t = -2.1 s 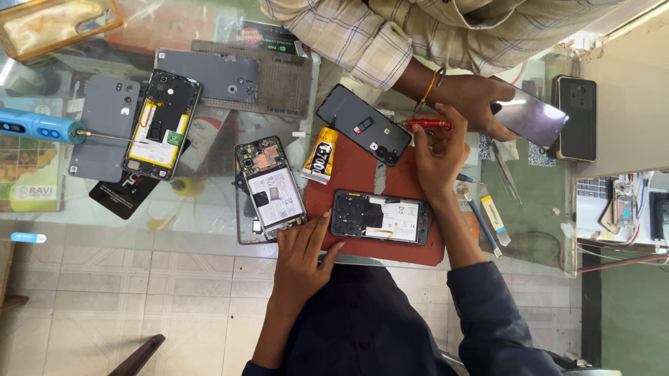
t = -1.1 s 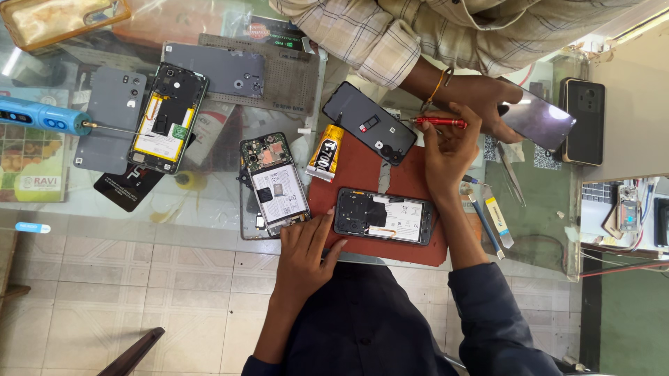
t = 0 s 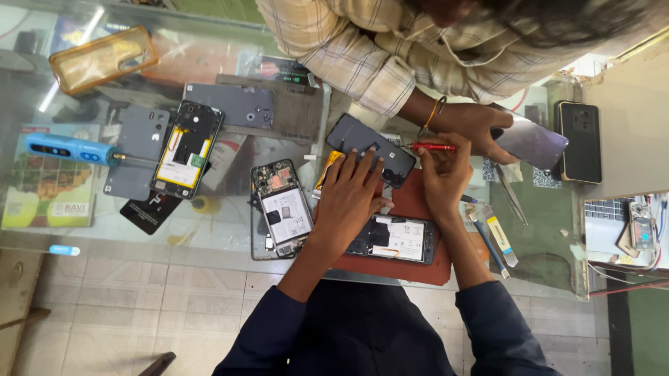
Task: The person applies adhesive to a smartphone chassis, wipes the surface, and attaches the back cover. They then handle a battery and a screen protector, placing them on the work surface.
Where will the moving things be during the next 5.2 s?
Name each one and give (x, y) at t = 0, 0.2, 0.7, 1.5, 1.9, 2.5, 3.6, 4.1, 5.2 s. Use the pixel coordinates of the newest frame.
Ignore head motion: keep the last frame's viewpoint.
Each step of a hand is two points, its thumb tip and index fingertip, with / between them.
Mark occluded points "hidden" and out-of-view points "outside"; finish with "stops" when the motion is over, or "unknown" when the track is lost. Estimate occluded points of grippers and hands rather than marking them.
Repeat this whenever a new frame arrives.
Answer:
red precision screwdriver: (434, 146) (433, 148) (438, 153) (396, 244) (396, 243) (397, 244) (399, 246) (396, 255) (389, 254)
left hand: (391, 205)/(379, 159) (392, 200)/(377, 161) (387, 199)/(376, 161) (338, 275)/(341, 259) (340, 277)/(346, 258) stops
right hand: (421, 144)/(442, 131) (422, 145)/(442, 133) (425, 150)/(444, 139) (387, 248)/(403, 228) (385, 248)/(400, 230) (385, 249)/(401, 231) (388, 249)/(405, 236) (389, 254)/(404, 245) (384, 251)/(396, 240)

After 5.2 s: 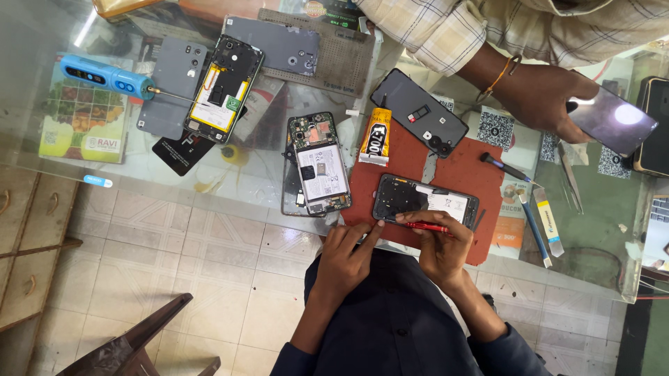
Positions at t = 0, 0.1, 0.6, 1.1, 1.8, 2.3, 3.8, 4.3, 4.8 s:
red precision screwdriver: (425, 226) (426, 226) hidden hidden hidden hidden (503, 190) stops
yellow T-7000 adhesive tube: (376, 136) (376, 136) (376, 136) (376, 136) (376, 136) (378, 135) hidden (406, 211) (425, 214)
dark gray phone back cover: (419, 113) (419, 113) (419, 113) (419, 113) (419, 113) (419, 113) (413, 128) stops
left hand: (368, 242)/(382, 223) (368, 242)/(382, 223) (372, 239)/(381, 223) (373, 238)/(382, 222) (369, 240)/(377, 225) (375, 169)/(375, 153) (666, 112)/outside (398, 245)/(405, 237) (419, 246)/(414, 241)
right hand: (420, 222)/(437, 212) (421, 222)/(438, 213) (402, 230)/(396, 223) (384, 224)/(400, 215) (386, 223)/(398, 209) (387, 225)/(390, 216) (438, 179)/(436, 153) (418, 249)/(420, 249) (427, 248)/(429, 251)

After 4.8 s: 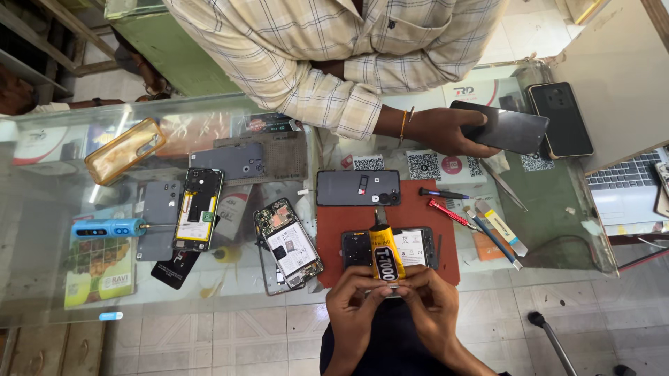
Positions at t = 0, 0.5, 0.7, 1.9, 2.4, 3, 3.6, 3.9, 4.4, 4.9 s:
yellow T-7000 adhesive tube: (386, 257) (382, 263) (392, 263) (374, 242) (374, 238) (375, 234) (375, 229) (374, 225) (379, 220) (392, 218)
left hand: (389, 287)/(383, 283) (379, 282)/(352, 272) (388, 281)/(365, 275) (355, 283)/(341, 267) (354, 283)/(342, 268) (366, 286)/(364, 262) (367, 286)/(363, 262) (368, 287)/(364, 262) (381, 288)/(372, 264) (423, 294)/(414, 262)
right hand: (400, 286)/(403, 288) (394, 289)/(388, 253) (402, 276)/(377, 250) (396, 244)/(373, 232) (397, 240)/(373, 228) (396, 235)/(374, 223) (398, 231)/(375, 218) (393, 226)/(374, 214) (397, 219)/(378, 209) (412, 216)/(392, 207)

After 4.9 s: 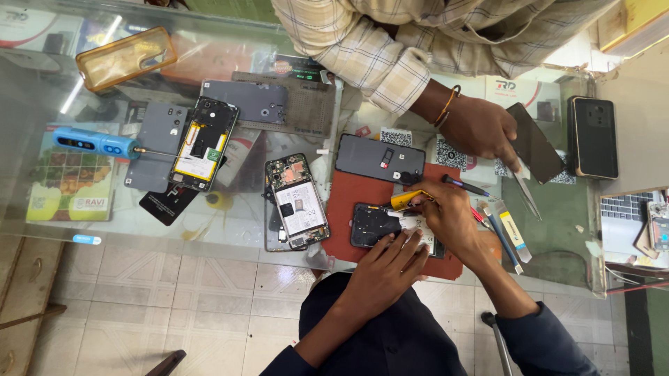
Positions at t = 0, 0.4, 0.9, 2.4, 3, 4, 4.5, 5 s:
yellow T-7000 adhesive tube: (409, 198) (422, 200) (434, 203) (472, 216) (471, 243) (458, 278) (451, 283) (444, 281)
left hand: (425, 280)/(423, 247) (435, 266)/(425, 230) (423, 250)/(420, 222) (428, 261)/(412, 224) (425, 263)/(410, 225) (392, 255)/(378, 213) (363, 241)/(347, 205) (358, 239)/(343, 204)
right hand: (429, 201)/(412, 188) (443, 204)/(427, 191) (451, 207)/(439, 194) (488, 218)/(479, 208) (491, 255)/(484, 235) (471, 296)/(470, 277) (464, 301)/(464, 280) (457, 301)/(456, 279)

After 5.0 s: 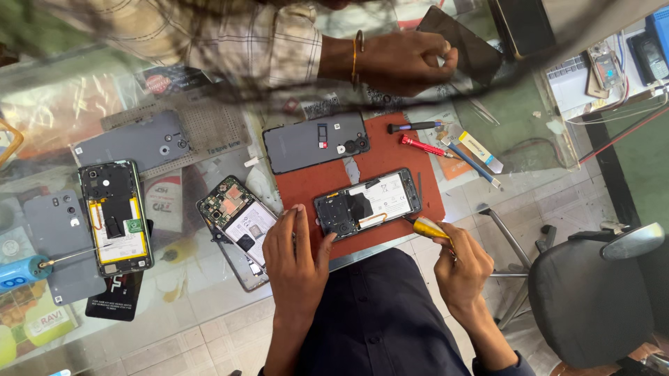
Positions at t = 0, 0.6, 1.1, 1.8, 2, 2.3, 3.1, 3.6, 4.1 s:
yellow T-7000 adhesive tube: (432, 230) (422, 233) (413, 236) (404, 240) (401, 240) (397, 241) (380, 246) (366, 247) (360, 239)
left hand: (333, 233)/(300, 209) (324, 233)/(292, 209) (320, 235)/(287, 211) (313, 236)/(279, 213) (311, 238)/(278, 215) (305, 239)/(272, 218) (296, 242)/(259, 222) (289, 245)/(251, 227) (284, 246)/(247, 229)
right hand: (451, 242)/(442, 223) (442, 247)/(432, 226) (434, 250)/(423, 229) (423, 253)/(412, 232) (423, 254)/(410, 232) (418, 254)/(404, 234) (402, 253)/(387, 235) (388, 254)/(371, 238) (381, 243)/(365, 228)

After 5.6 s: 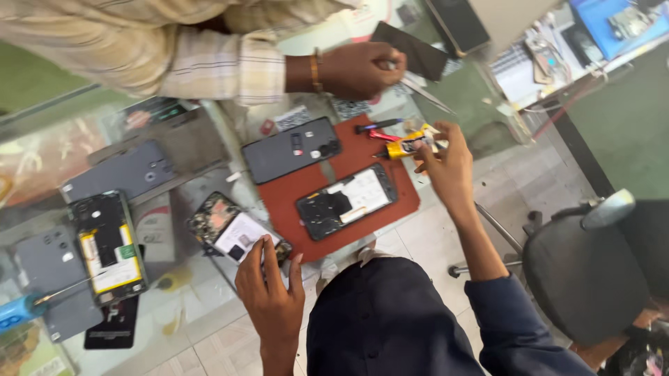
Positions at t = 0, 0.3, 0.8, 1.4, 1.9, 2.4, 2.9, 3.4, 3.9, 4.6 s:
crumpled white paper scrap: hidden hidden hidden hidden hidden hidden (474, 328) (522, 280) outside (367, 295)
left hand: (299, 255)/(267, 239) (358, 278)/(344, 262) outside outside (410, 328)/(394, 322) (378, 276)/(370, 278) (476, 332)/(466, 320) (453, 353)/(452, 340) (324, 336)/(370, 308) (359, 304)/(352, 304)
right hand: (420, 143)/(438, 126) (483, 182)/(481, 186) (493, 327)/(503, 328) (484, 329)/(488, 328) (393, 257)/(385, 247) unknown

